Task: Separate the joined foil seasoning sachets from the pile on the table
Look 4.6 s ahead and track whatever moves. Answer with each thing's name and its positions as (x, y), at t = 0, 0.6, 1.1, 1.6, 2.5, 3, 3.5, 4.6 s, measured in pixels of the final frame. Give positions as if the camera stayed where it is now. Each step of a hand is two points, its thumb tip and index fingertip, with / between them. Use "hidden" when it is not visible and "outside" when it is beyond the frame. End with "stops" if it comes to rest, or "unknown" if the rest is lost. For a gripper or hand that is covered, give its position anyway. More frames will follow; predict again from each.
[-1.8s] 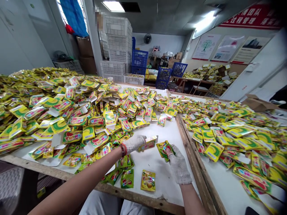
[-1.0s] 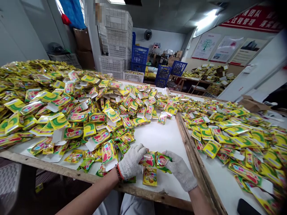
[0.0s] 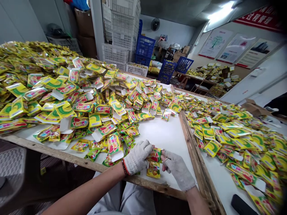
yellow foil sachet: (154, 170) (154, 170) (154, 170) (157, 166) (158, 153) (151, 157) (153, 154) (149, 159)
yellow-green printed carton: (115, 145) (115, 145) (115, 145) (115, 145) (115, 145) (115, 145) (121, 146) (136, 158)
left hand: (149, 162)/(154, 147) (154, 160)/(152, 156) (131, 144)/(131, 146) (136, 145)/(138, 145) (147, 148)/(143, 151) (145, 156)/(143, 153) (114, 149)/(123, 138) (128, 163)/(135, 150)
right hand: (162, 156)/(158, 156) (155, 159)/(156, 166) (226, 151)/(211, 149) (158, 168)/(159, 164) (157, 151)/(158, 154) (148, 156)/(148, 152) (152, 153)/(151, 152) (149, 155)/(150, 152)

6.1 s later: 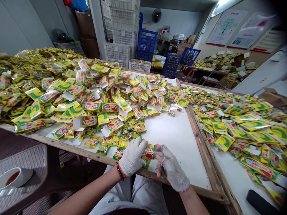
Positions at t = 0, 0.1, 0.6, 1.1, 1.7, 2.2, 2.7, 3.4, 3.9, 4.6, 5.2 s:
yellow-green printed carton: (149, 152) (149, 151) (152, 157) hidden hidden hidden hidden hidden hidden hidden hidden
bunch of green and yellow sachets: hidden hidden hidden (142, 146) (146, 145) (137, 148) (144, 143) (149, 146) (145, 145) (147, 145) hidden
yellow-green printed carton: (113, 127) (113, 127) (113, 127) (113, 127) (113, 127) (113, 127) hidden hidden (132, 146) (139, 148) (140, 151)
left hand: (142, 159)/(146, 144) (143, 159)/(147, 144) (152, 157)/(149, 154) (122, 143)/(122, 145) (126, 146)/(125, 142) (128, 140)/(124, 142) (115, 131)/(119, 127) (114, 150)/(122, 141) (127, 154)/(130, 142) (132, 156)/(137, 142) (134, 160)/(140, 145)
right hand: (157, 153)/(156, 151) (155, 154)/(156, 153) (155, 156)/(156, 160) (193, 135)/(186, 134) (148, 146)/(148, 145) (139, 147)/(139, 147) (143, 142)/(144, 141) (151, 144)/(151, 147) (145, 143)/(145, 144) (150, 145)/(150, 141) (146, 153)/(146, 150)

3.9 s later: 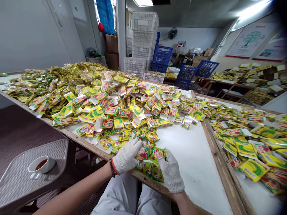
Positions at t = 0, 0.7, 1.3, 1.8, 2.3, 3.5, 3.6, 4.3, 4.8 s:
yellow-green printed carton: (143, 153) (150, 156) (152, 160) (157, 165) hidden hidden hidden hidden hidden
bunch of green and yellow sachets: hidden hidden hidden hidden hidden (154, 151) (156, 151) (166, 156) (166, 153)
yellow-green printed carton: (138, 112) (138, 112) (138, 112) (138, 112) (138, 112) (138, 112) (138, 112) (145, 112) (144, 147)
left hand: (138, 160)/(142, 148) (143, 164)/(148, 150) (145, 167)/(151, 153) (155, 170)/(153, 154) (128, 136)/(129, 132) (153, 147)/(153, 148) (155, 148)/(156, 145) (144, 116)/(145, 112) (149, 160)/(147, 140)
right hand: (157, 152)/(157, 153) (162, 155)/(162, 151) (159, 162)/(157, 160) (161, 164)/(165, 174) unknown

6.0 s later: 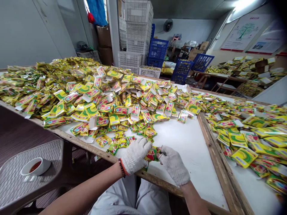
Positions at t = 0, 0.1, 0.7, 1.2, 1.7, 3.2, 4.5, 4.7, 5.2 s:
yellow-green printed carton: (135, 112) (135, 112) (135, 112) (135, 112) (135, 112) (135, 110) (141, 141) (149, 149) (151, 152)
left hand: (145, 159)/(150, 145) (145, 159)/(150, 145) (149, 156)/(146, 145) (148, 157)/(147, 151) (118, 133)/(120, 131) (138, 122)/(141, 120) (144, 152)/(142, 135) (146, 156)/(146, 144) (145, 155)/(148, 143)
right hand: (158, 153)/(156, 155) (158, 153)/(155, 152) (158, 152)/(154, 150) (153, 158)/(159, 167) (183, 133)/(181, 130) (154, 142)/(155, 143) (159, 138)/(159, 146) (159, 138)/(159, 143) (159, 147)/(155, 144)

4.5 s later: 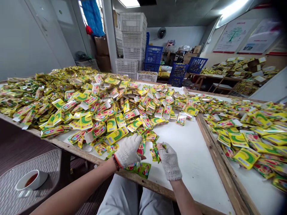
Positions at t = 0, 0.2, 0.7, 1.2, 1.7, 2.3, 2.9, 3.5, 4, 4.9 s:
yellow-green printed carton: (141, 147) (149, 155) (151, 158) (150, 162) hidden hidden hidden hidden hidden hidden
bunch of yellow foil sachets: hidden hidden hidden hidden hidden (151, 139) (149, 152) (154, 150) (151, 150) hidden
yellow-green printed carton: (117, 136) (117, 136) (117, 136) (117, 136) (117, 136) (117, 136) (117, 136) (124, 137) (136, 150) (143, 155)
left hand: (144, 159)/(141, 140) (146, 162)/(146, 149) (145, 162)/(148, 149) (152, 170)/(150, 157) (130, 139)/(130, 140) (133, 144)/(132, 143) (145, 152)/(142, 148) (126, 146)/(125, 141) (136, 159)/(135, 145) (135, 163)/(142, 148)
right hand: (158, 143)/(159, 151) (158, 143)/(159, 148) (158, 153)/(155, 150) (152, 162)/(151, 167) unknown

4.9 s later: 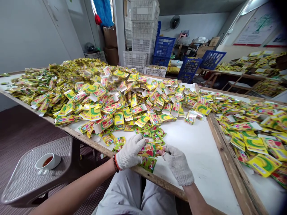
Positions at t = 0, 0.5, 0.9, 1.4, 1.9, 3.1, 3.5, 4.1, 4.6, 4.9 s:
yellow-green printed carton: (149, 150) (153, 156) hidden hidden hidden hidden hidden hidden hidden hidden
bunch of green and yellow sachets: hidden hidden hidden (158, 139) (158, 141) (159, 144) (160, 155) (164, 156) (167, 156) (167, 160)
yellow-green printed carton: hidden hidden hidden hidden hidden (152, 139) (149, 158) (149, 155) (150, 155) (150, 158)
left hand: (141, 156)/(148, 143) (153, 163)/(154, 147) (140, 143)/(140, 139) (122, 136)/(121, 135) (150, 142)/(143, 139) (146, 147)/(145, 141) (144, 162)/(153, 147) (147, 161)/(149, 146) (148, 163)/(149, 147) (151, 168)/(149, 151)
right hand: (159, 151)/(158, 152) (158, 156)/(152, 155) unknown

